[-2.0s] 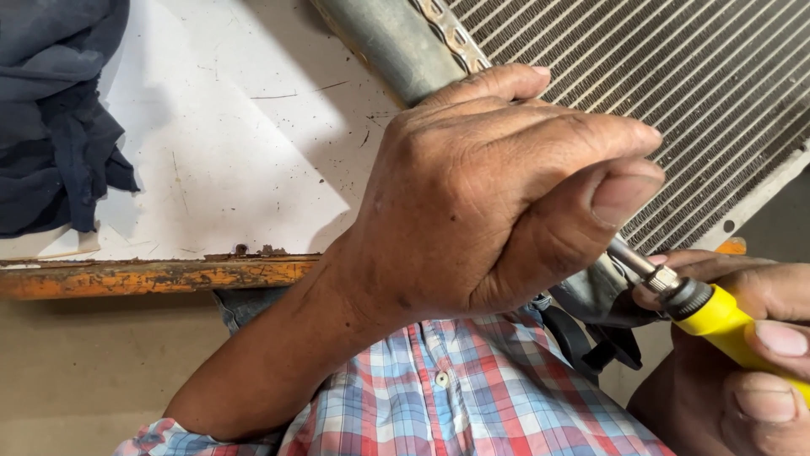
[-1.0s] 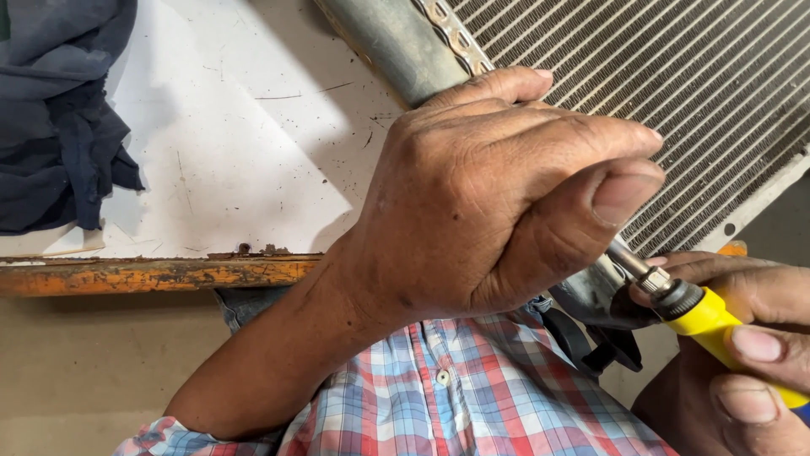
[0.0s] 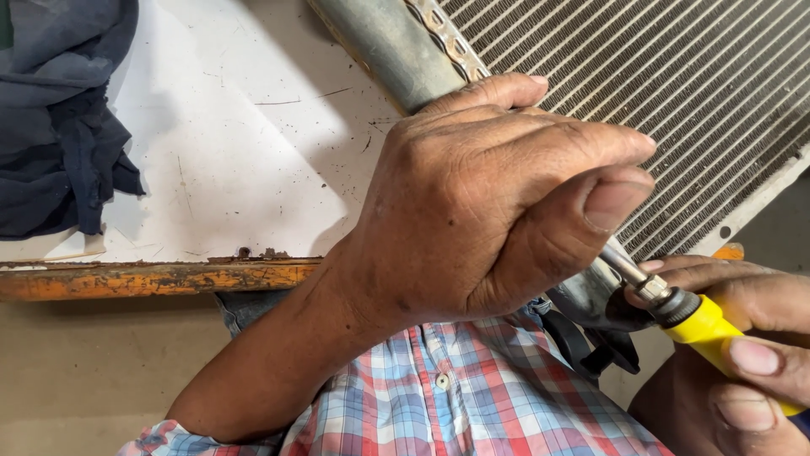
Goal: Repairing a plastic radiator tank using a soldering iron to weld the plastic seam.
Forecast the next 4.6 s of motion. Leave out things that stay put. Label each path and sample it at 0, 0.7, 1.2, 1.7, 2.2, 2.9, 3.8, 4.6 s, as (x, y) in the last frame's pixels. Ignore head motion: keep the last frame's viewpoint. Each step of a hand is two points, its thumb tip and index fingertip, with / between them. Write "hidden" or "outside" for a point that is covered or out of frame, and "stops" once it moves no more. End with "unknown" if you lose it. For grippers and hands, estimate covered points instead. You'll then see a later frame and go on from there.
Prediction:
yellow-handled soldering iron: (680, 309) (671, 311) (677, 310) (728, 242) (736, 227) (732, 233) (723, 239) (735, 251)
right hand: (739, 389)/(730, 347) (751, 395)/(747, 358) (781, 376)/(750, 325) outside/(780, 216) outside/(788, 218) outside/(787, 208) outside/(781, 211) outside/(804, 231)

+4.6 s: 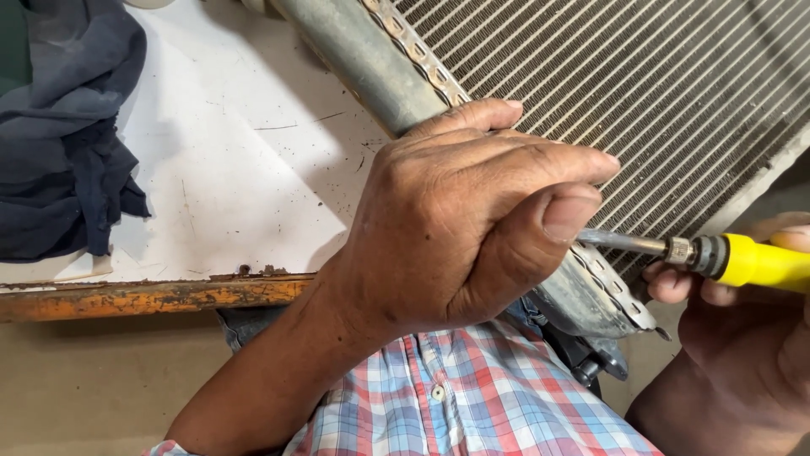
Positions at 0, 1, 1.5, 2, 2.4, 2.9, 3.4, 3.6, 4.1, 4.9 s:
yellow-handled soldering iron: (713, 257) (705, 279) (703, 278) (703, 284) (701, 286) (702, 280) stops
right hand: outside/(776, 236) outside/(772, 270) outside/(769, 266) outside/(767, 279) (808, 332)/(764, 284) outside/(765, 271) outside/(764, 273) outside/(761, 276) stops

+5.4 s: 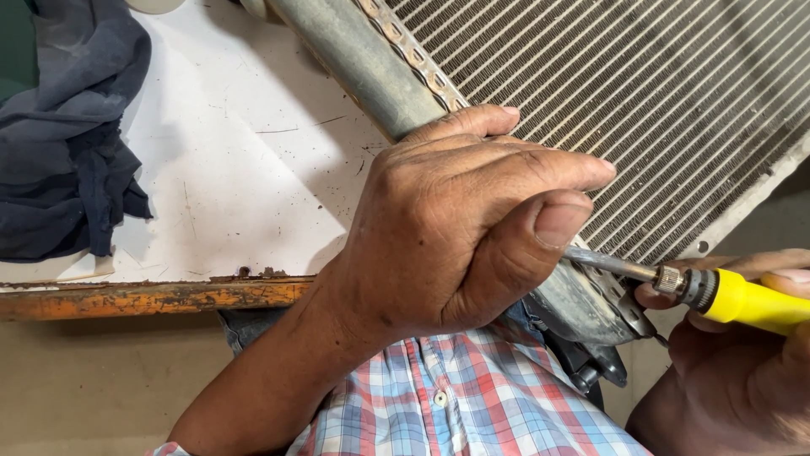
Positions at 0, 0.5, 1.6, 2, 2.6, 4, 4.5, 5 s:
right hand: outside/(768, 279) outside/(766, 282) outside/(761, 281) (806, 317)/(761, 278) (800, 299)/(760, 275) (802, 315)/(756, 273) (802, 314)/(755, 274) (800, 306)/(756, 276)

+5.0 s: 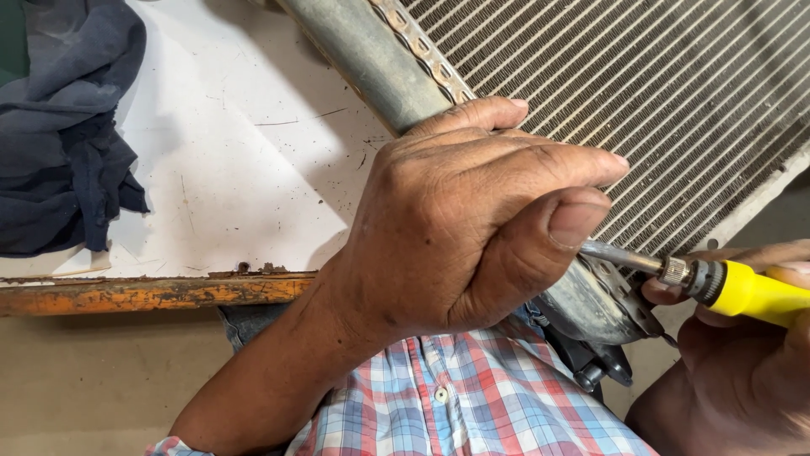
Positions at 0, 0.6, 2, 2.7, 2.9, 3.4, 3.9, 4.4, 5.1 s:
yellow-handled soldering iron: (709, 282) (711, 289) (704, 279) (704, 283) (702, 281) (703, 286) (726, 282) (746, 260) (701, 242)
left hand: (586, 204)/(611, 172) (582, 203)/(611, 175) (583, 207)/(609, 172) (587, 207)/(611, 172) (584, 204)/(610, 172) (584, 206)/(608, 174) (581, 205)/(608, 179) (567, 200)/(606, 170) (568, 201)/(607, 171)
right hand: outside/(765, 276) outside/(763, 281) (809, 312)/(766, 265) (808, 324)/(763, 277) outside/(766, 277) (809, 326)/(763, 278) (678, 285)/(662, 280) (809, 293)/(787, 233) (768, 256)/(740, 209)

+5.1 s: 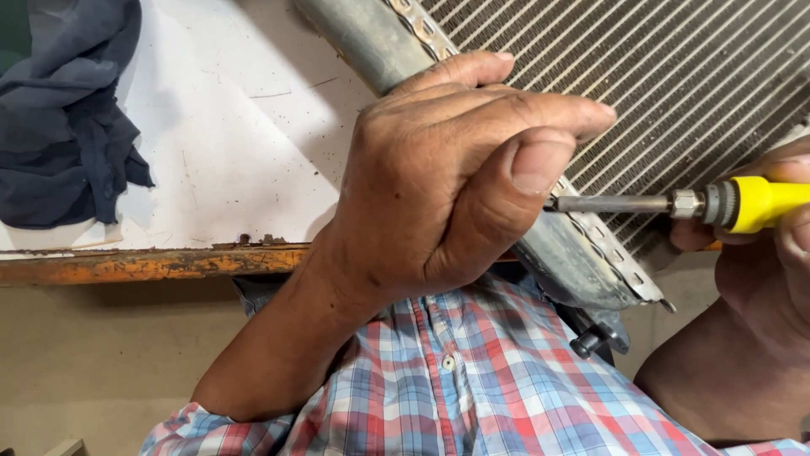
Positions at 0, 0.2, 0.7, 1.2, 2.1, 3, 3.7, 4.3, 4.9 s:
left hand: (549, 143)/(601, 116) (543, 144)/(597, 116) (552, 151)/(597, 112) (610, 186)/(639, 168) (592, 165)/(635, 155) (592, 170)/(626, 161) (592, 171)/(629, 156) (594, 173)/(627, 159) (593, 173)/(627, 163)

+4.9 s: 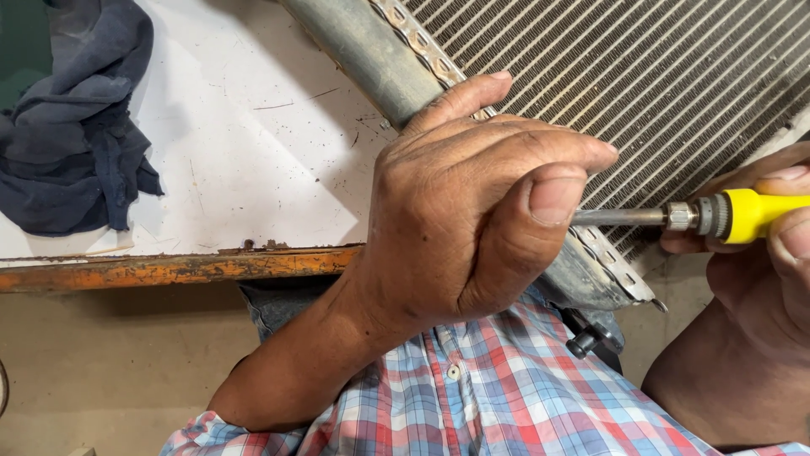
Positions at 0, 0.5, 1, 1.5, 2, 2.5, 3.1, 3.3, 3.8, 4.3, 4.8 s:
right hand: (794, 222)/(767, 180) (780, 217)/(759, 182) (780, 219)/(760, 183) (781, 220)/(762, 181) (791, 223)/(770, 180) (796, 225)/(773, 186) (805, 237)/(774, 193) (804, 232)/(772, 187) (796, 227)/(772, 185) stops

